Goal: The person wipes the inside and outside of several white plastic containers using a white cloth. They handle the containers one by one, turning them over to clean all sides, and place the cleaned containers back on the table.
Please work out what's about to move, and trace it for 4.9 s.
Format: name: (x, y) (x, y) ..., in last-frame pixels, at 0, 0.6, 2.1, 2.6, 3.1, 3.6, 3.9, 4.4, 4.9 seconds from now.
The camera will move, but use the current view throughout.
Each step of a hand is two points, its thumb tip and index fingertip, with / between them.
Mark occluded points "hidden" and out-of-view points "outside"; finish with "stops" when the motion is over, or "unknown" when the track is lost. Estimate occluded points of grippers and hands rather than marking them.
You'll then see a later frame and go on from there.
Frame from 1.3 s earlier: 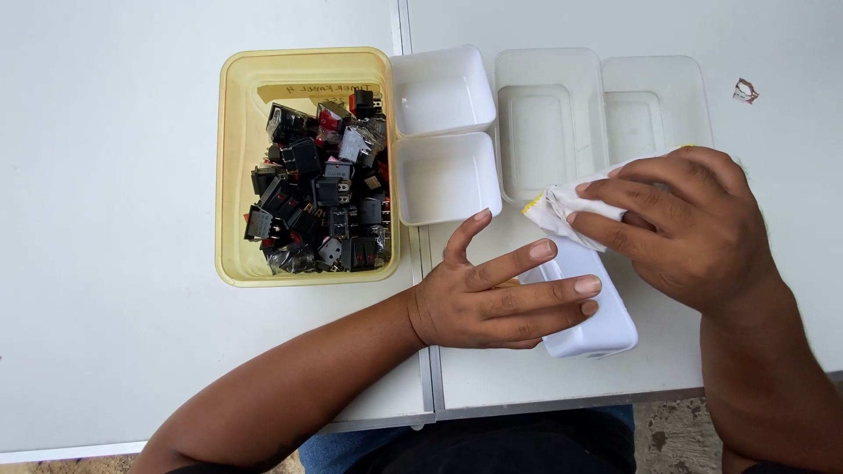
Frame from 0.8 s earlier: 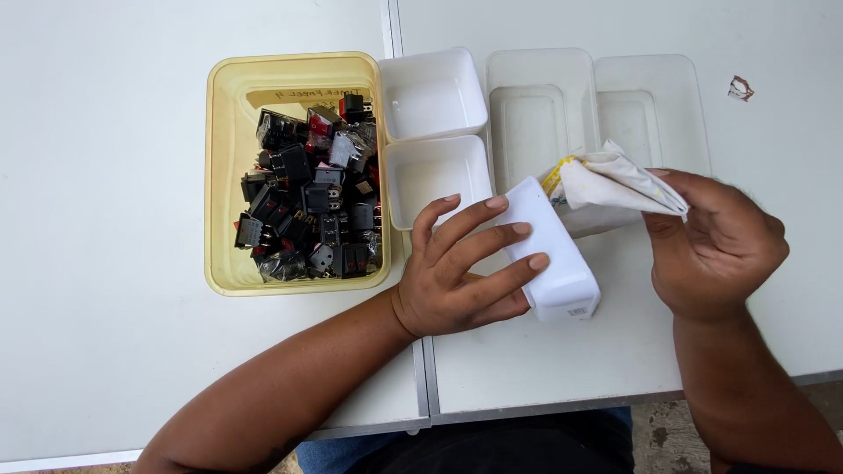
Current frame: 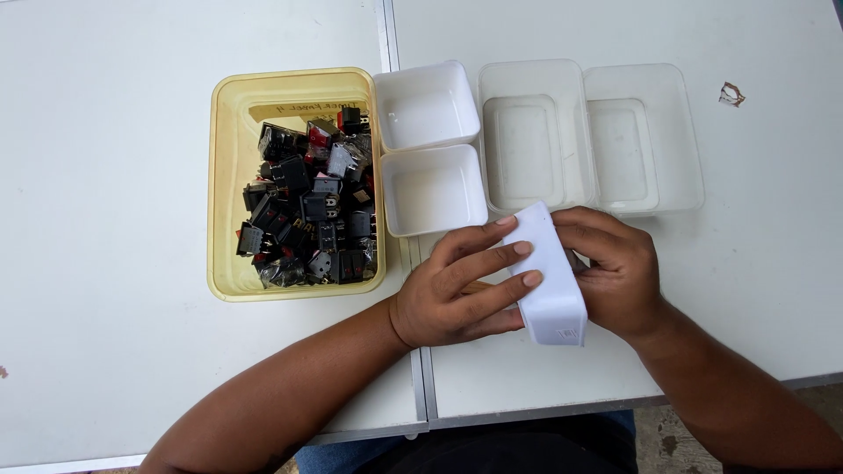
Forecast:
white plastic container: (545, 276) (542, 279) (527, 264) (532, 267) (539, 269) (548, 291) (544, 281) (551, 294) (558, 307)
white cloth with yellow edging: hidden hidden (567, 254) (564, 252) (596, 294) (578, 350) hidden hidden hidden
left hand: (534, 321)/(537, 291) (535, 320)/(538, 287) (523, 305)/(514, 257) (524, 309)/(521, 276) (537, 302)/(529, 282) (538, 319)/(539, 309) (535, 318)/(536, 306) (539, 320)/(546, 336) (541, 319)/(547, 338)
right hand: (535, 263)/(534, 245) (544, 283)/(549, 269) (565, 261)/(549, 268) (577, 256)/(552, 277) (564, 302)/(537, 298) (558, 328)/(552, 341) (546, 274)/(545, 284) (551, 320)/(561, 340) (561, 336)/(588, 359)

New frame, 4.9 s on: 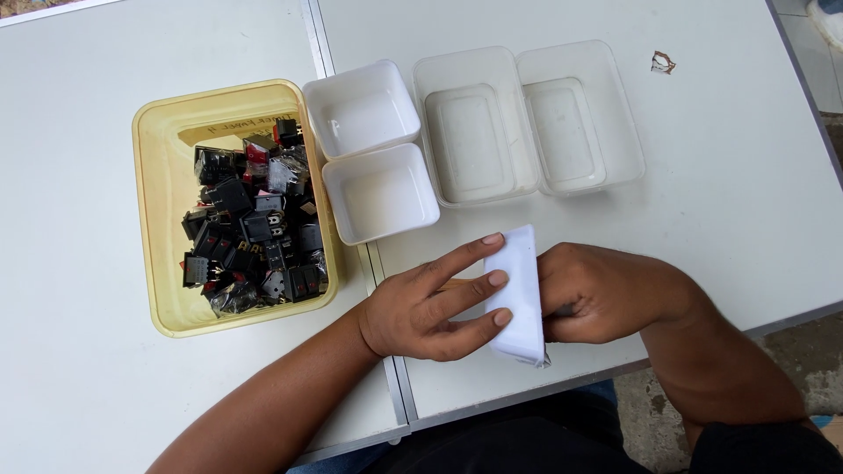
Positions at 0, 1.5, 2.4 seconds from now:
white plastic container: (515, 295) (493, 271) (485, 268)
white cloth with yellow edging: hidden (534, 263) (575, 235)
left hand: (502, 308)/(505, 328) (501, 303)/(482, 285) (488, 317)/(459, 253)
right hand: (522, 323)/(550, 342) (525, 251)/(519, 245) (607, 239)/(612, 209)

